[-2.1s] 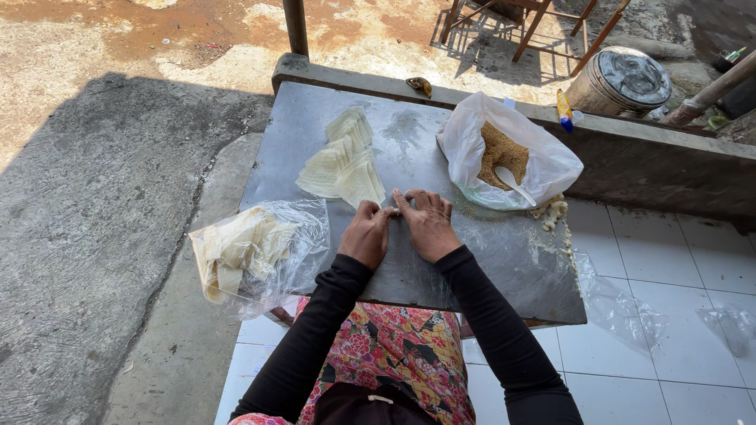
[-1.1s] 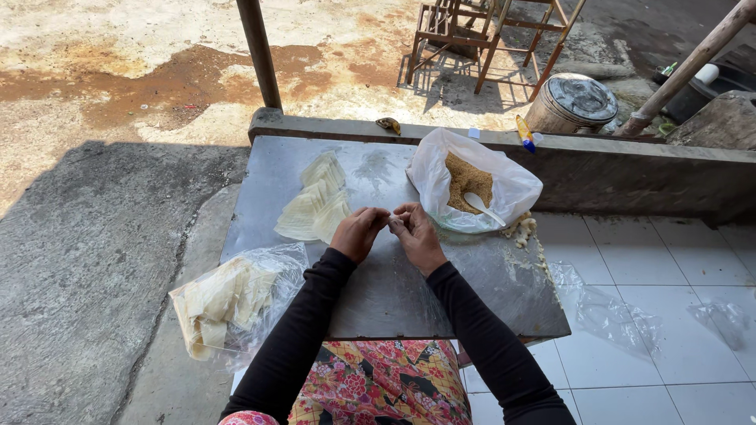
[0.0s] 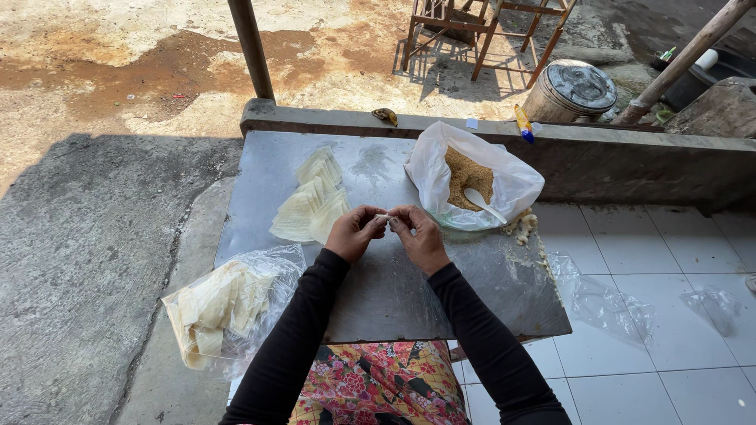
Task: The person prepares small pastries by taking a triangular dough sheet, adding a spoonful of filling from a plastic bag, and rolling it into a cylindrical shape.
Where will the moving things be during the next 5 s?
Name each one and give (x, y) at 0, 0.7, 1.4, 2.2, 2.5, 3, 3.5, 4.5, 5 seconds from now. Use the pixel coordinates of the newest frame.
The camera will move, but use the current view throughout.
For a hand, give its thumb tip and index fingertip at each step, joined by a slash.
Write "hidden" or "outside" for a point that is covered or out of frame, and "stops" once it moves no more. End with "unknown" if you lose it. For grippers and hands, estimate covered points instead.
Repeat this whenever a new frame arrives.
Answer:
small rolled pastry: (385, 218) (385, 218) (389, 221) (394, 226) (393, 226) (393, 227) (394, 272) (446, 260) hidden
triangular dough sheet: hidden hidden hidden hidden hidden hidden (336, 229) (354, 234) (353, 220)
left hand: (382, 218)/(385, 215) (382, 218)/(384, 215) (383, 219)/(388, 217) (384, 225)/(390, 222) (386, 225)/(387, 220) (386, 223)/(389, 227) (326, 201)/(330, 204) (348, 221)/(347, 213) (348, 205)/(345, 204)
right hand: (393, 219)/(391, 213) (530, 243)/(517, 229) (486, 232)/(472, 226) (409, 232)/(403, 219) (400, 233)/(403, 221) (400, 231)/(399, 222) (403, 279)/(407, 272) (446, 276)/(443, 260) (360, 223)/(370, 207)

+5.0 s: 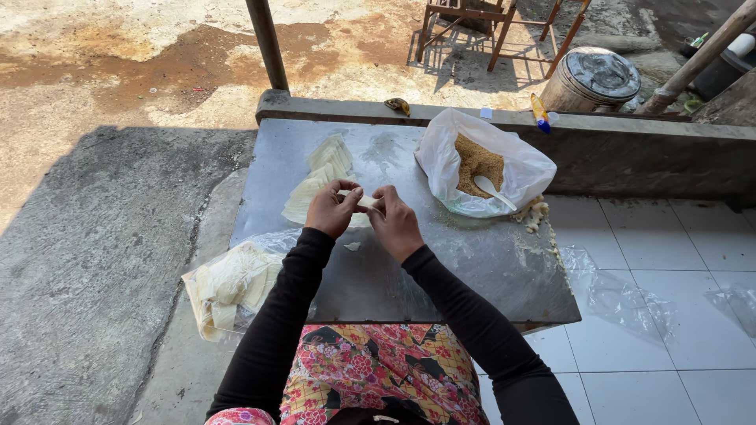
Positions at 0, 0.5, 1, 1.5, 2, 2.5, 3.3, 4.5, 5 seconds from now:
white plastic spoon: (491, 190) (491, 190) (491, 190) (491, 190) (491, 189) (492, 192) (495, 191) (462, 196) (404, 222)
triangular dough sheet: (361, 205) (428, 173) (374, 209) (389, 217) stops
left hand: (356, 191)/(354, 191) (339, 210)/(325, 193) (355, 212)/(352, 203) (368, 222)/(369, 217) (370, 224)/(372, 219) (371, 226)/(373, 220) (371, 230)/(373, 224) (368, 233)/(369, 228) (365, 235)/(367, 229)
right hand: (368, 209)/(378, 193) (423, 181)/(428, 174) (388, 221)/(382, 208) (469, 181)/(472, 173) (499, 200)/(505, 197) (499, 191)/(509, 183) (501, 195)/(508, 192) (479, 200)/(477, 199) (420, 230)/(421, 224)

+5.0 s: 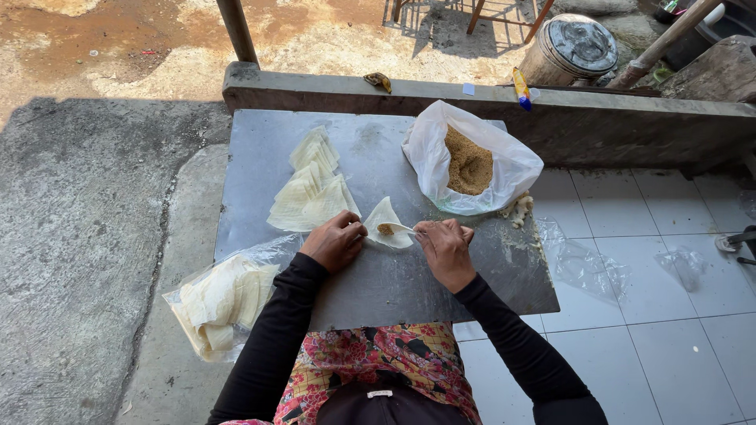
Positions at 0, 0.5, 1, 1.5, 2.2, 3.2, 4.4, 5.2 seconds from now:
white plastic spoon: (399, 229) (398, 228) (493, 181) (485, 192) stops
left hand: (359, 241)/(361, 235) (358, 240)/(362, 228) (356, 236)/(361, 223) (363, 237)/(364, 228) (370, 242)/(372, 233) (370, 246)/(374, 233) (380, 238)/(379, 229) (380, 245)/(376, 239)
right hand: (416, 236)/(417, 230) (417, 240)/(417, 230) (505, 189)/(509, 182) (415, 252)/(414, 241) (399, 240)/(398, 228) (386, 251)/(381, 236) (392, 239)/(389, 230) (388, 248)/(391, 233)

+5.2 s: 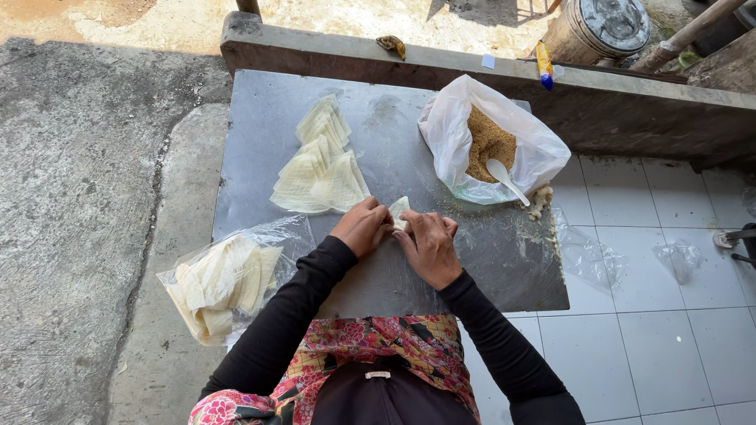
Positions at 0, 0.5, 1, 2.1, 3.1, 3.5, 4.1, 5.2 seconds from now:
triangular dough sheet: (399, 215) (400, 212) (400, 208) (398, 203) (409, 199) (376, 356) hidden hidden
triangular dough sheet: hidden hidden hidden hidden (348, 185) (348, 185) (353, 184) (392, 199)
left hand: (389, 229)/(386, 222) (390, 224)/(384, 216) (391, 216)/(385, 212) (391, 208)/(387, 195) (316, 165)/(308, 164) (337, 183)/(322, 174) (341, 170)/(335, 169) (376, 193)/(375, 194)
right hand: (398, 234)/(403, 218) (399, 229)/(399, 220) (401, 222)/(398, 214) (421, 218)/(413, 195) (413, 201)/(412, 194) (382, 350)/(376, 350) (393, 356)/(377, 336) (515, 187)/(519, 185)

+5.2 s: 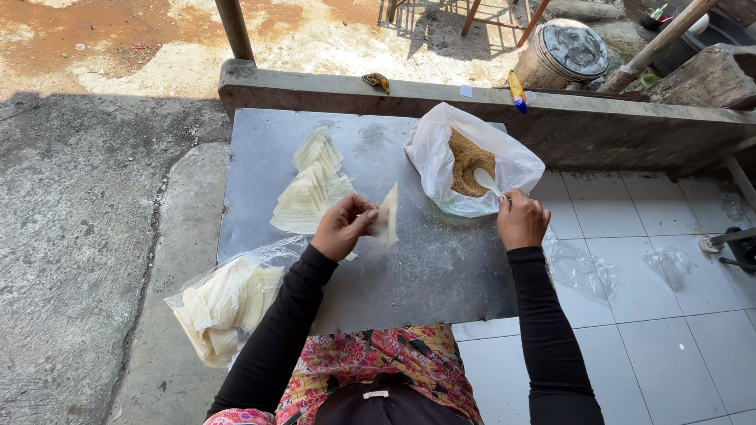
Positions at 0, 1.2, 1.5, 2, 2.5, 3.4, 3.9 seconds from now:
white plastic spoon: (490, 184) (464, 202) (421, 231) (408, 230) (495, 187) (481, 190) (408, 230)
triangular dough sheet: (386, 217) (397, 225) stops
left hand: (371, 213)/(370, 214) (376, 229)/(369, 223) stops
right hand: (501, 199)/(505, 197) (483, 216)/(477, 217) (440, 239)/(435, 240) (435, 241)/(430, 232) (510, 207)/(514, 201) (501, 201)/(497, 202) (431, 242)/(431, 232)

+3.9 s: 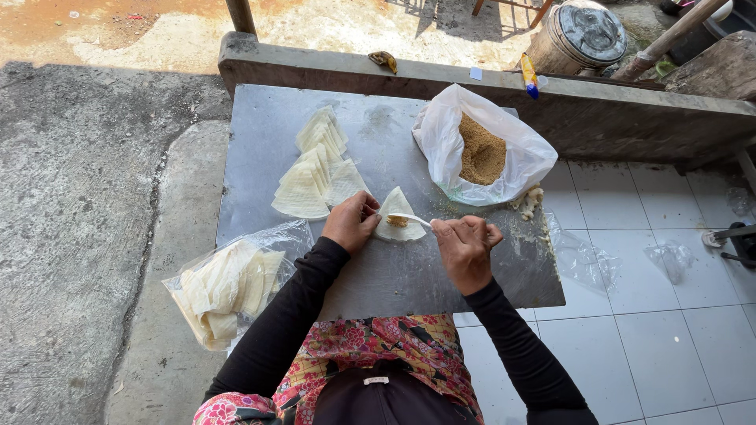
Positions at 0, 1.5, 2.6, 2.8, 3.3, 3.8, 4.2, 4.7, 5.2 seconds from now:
white plastic spoon: (411, 218) (497, 192) stops
triangular dough sheet: (398, 218) (397, 214) (396, 205) (397, 205) (396, 206) (396, 207) (396, 205) stops
left hand: (378, 216)/(373, 207) (385, 223)/(384, 211) (389, 240)/(389, 224) (392, 237)/(391, 223) (388, 232)/(390, 222) (388, 215)/(388, 208) (389, 213)/(388, 203) (390, 222)/(386, 214) (391, 216)/(386, 206)
right hand: (434, 231)/(435, 221) (417, 228)/(411, 216) (403, 244)/(397, 223) (403, 236)/(399, 221) (404, 232)/(401, 221) (408, 214)/(403, 206) (405, 213)/(403, 207) (399, 220)/(398, 212) (399, 219)/(400, 211)

